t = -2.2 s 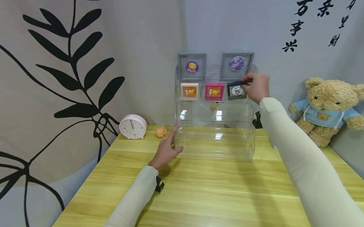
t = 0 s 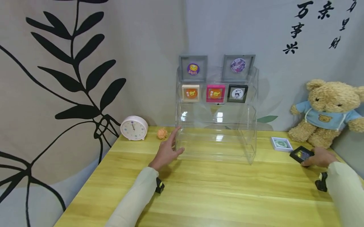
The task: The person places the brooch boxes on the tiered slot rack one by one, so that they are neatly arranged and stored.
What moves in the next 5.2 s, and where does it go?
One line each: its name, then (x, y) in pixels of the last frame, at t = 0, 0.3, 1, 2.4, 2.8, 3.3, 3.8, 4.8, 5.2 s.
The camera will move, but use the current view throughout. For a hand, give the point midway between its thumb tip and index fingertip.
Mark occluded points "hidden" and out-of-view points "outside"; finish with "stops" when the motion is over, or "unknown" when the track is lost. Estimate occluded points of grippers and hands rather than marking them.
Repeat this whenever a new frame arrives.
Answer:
black brooch box with dark blue and yellow badge: hidden (303, 152) (292, 140) (236, 116) (217, 107) (205, 111) stops

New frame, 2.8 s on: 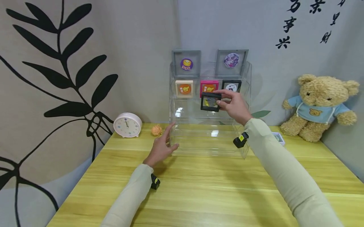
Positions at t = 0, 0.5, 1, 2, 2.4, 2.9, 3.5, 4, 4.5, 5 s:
black brooch box with dark blue and yellow badge: (210, 102) (198, 107) stops
white brooch box with green badge: (278, 137) (278, 137) (278, 137) (278, 137) (273, 138) (271, 139) (269, 139) (267, 135) (269, 128) (257, 124)
right hand: (212, 97) (199, 102) (198, 104) (271, 125) (274, 133) (271, 137) (267, 141) (266, 136) (271, 125) (258, 121)

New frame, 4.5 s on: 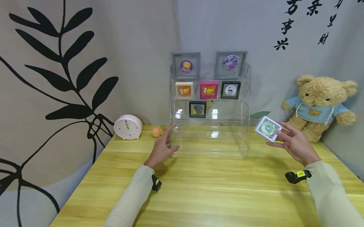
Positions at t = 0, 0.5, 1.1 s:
white brooch box with green badge: (268, 129) (256, 124) hidden
right hand: (271, 125) (258, 121) unknown

